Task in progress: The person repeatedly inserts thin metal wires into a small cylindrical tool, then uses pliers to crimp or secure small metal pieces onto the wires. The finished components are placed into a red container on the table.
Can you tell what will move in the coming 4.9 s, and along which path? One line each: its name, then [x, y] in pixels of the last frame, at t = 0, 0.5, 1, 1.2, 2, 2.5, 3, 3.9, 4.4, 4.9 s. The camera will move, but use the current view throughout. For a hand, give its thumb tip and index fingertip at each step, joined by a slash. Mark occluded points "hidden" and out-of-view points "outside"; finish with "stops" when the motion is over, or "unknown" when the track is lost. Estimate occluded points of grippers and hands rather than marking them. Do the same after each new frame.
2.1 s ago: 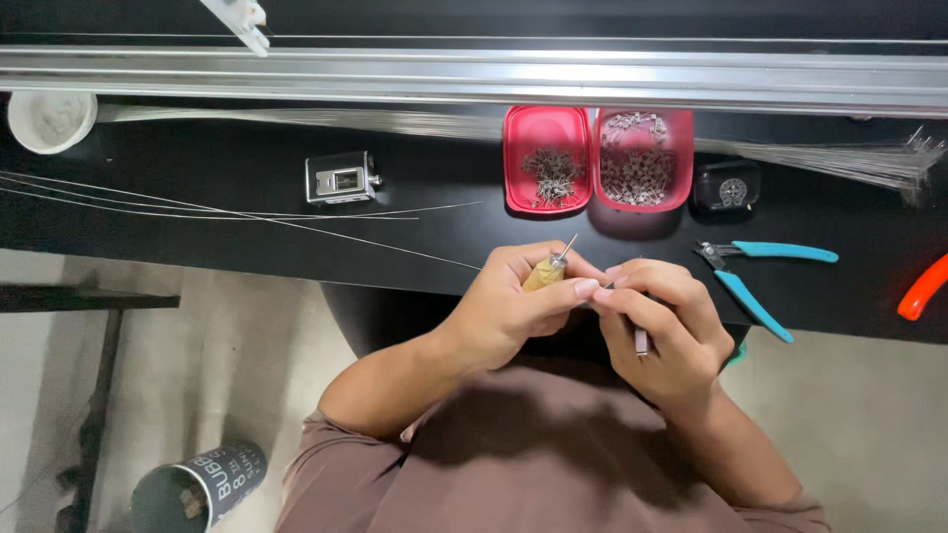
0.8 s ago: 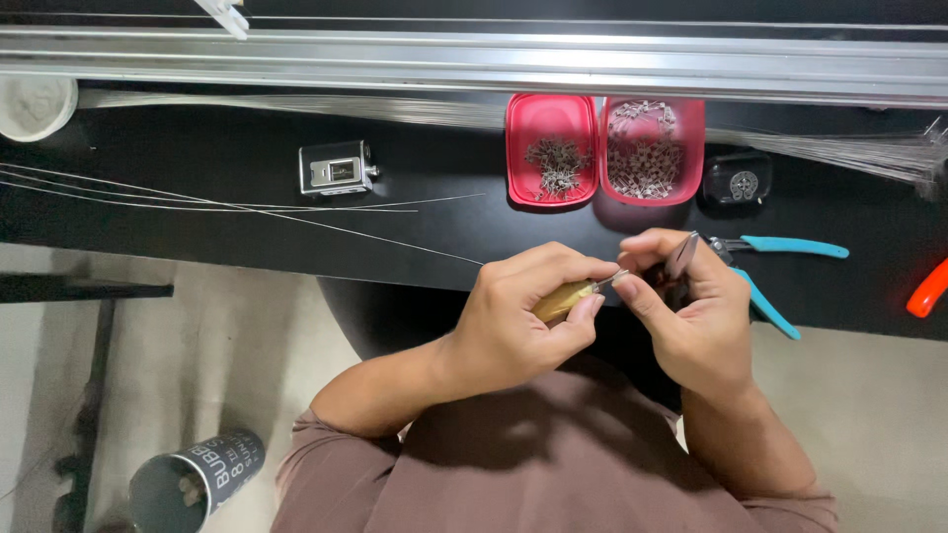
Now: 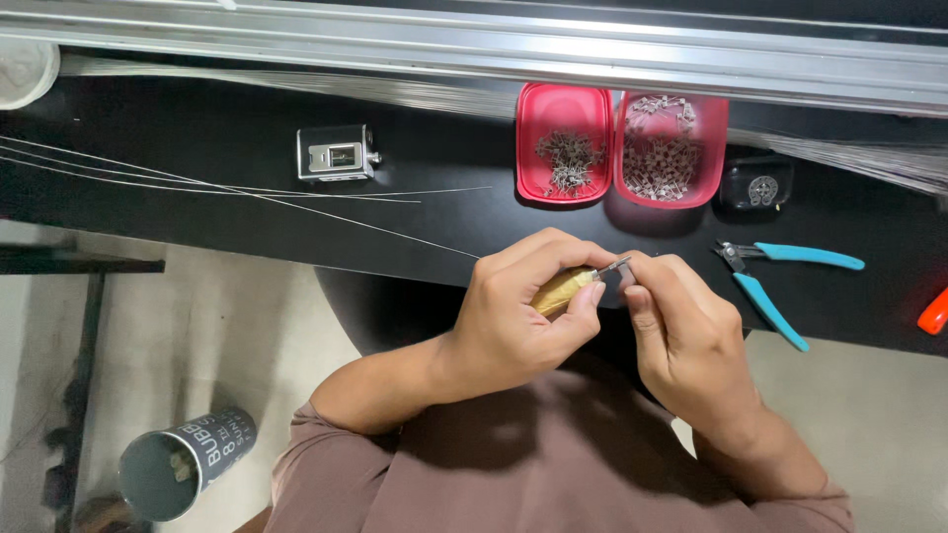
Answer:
wooden-handled pin tool: [567, 289] [562, 297] [569, 306] [579, 314] [573, 305] [568, 304] [570, 301] [533, 136] [526, 159] [546, 229]
black-handled flat-nose pliers: [628, 284] [696, 283] [735, 278] [730, 312] [620, 302] [619, 298] [622, 294] [656, 298] [668, 292] [662, 259]
small metal wire piece: [618, 266] [625, 277] [654, 279] [656, 284] [611, 287] [611, 284] [613, 280] hidden hidden hidden
left hand: [597, 280]/[612, 263] [596, 288]/[611, 273] [603, 308]/[632, 261] [615, 314]/[644, 280] [594, 302]/[609, 275] [595, 299]/[609, 276] [590, 302]/[605, 274] [542, 148]/[543, 119] [559, 153]/[562, 148] [590, 222]/[595, 224]
right hand: [634, 287]/[613, 268] [656, 283]/[647, 270] [674, 278]/[700, 256] [664, 288]/[680, 281] [631, 314]/[612, 291] [628, 310]/[611, 306] [634, 305]/[610, 300] [667, 303]/[634, 311] [633, 293]/[628, 292] [616, 227]/[618, 220]

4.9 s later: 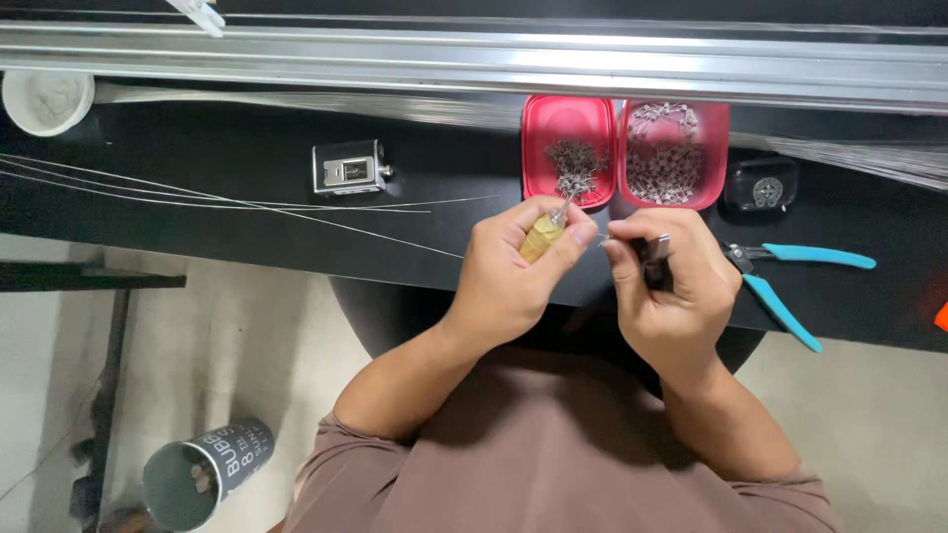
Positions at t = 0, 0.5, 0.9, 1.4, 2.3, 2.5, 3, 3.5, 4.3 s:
wooden-handled pin tool: [544, 234] [574, 298] [561, 288] [564, 299] [562, 293] [565, 299] [565, 294] [588, 229] [517, 152]
black-handled flat-nose pliers: [658, 261] [685, 276] [662, 290] [622, 290] [611, 292] [616, 294] [617, 285] [663, 288] [643, 303]
small metal wire piece: [601, 237] [608, 255] [615, 271] [614, 273] [603, 274] [609, 281] [611, 270] [628, 220] hidden
left hand: [587, 226]/[591, 228] [605, 293]/[631, 274] [595, 282]/[607, 255] [588, 296]/[602, 270] [585, 287]/[597, 271] [589, 297]/[602, 274] [587, 293]/[600, 269] [606, 232]/[629, 211] [549, 144]/[542, 156]
right hand: [612, 230]/[614, 224] [657, 270]/[648, 267] [632, 310]/[650, 241] [631, 303]/[613, 285] [620, 303]/[601, 292] [624, 305]/[607, 302] [630, 298]/[606, 304] [663, 294]/[643, 302] [622, 317]/[619, 309]

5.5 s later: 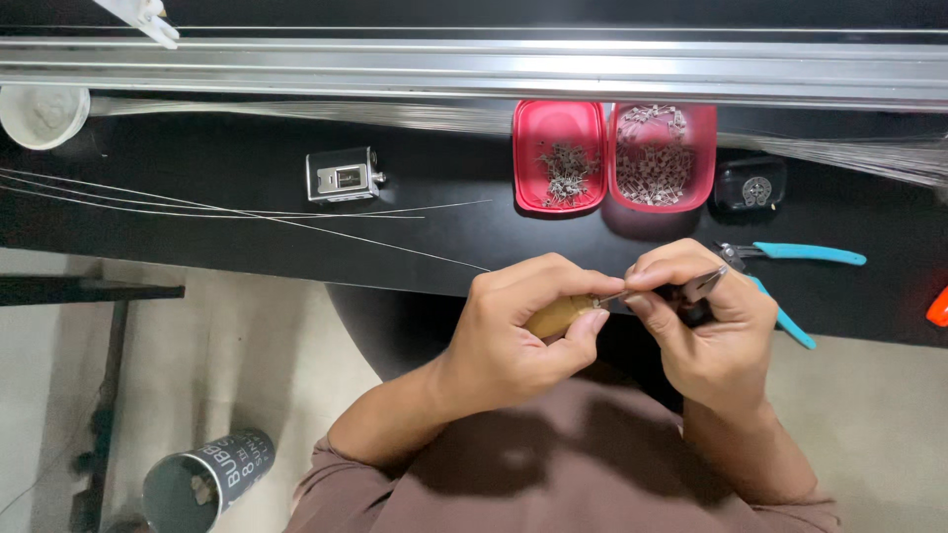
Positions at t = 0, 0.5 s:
black-handled flat-nose pliers: [692, 295] [672, 279]
left hand: [604, 307]/[620, 287] [598, 289]/[618, 282]
right hand: [621, 292]/[633, 286] [627, 291]/[637, 243]

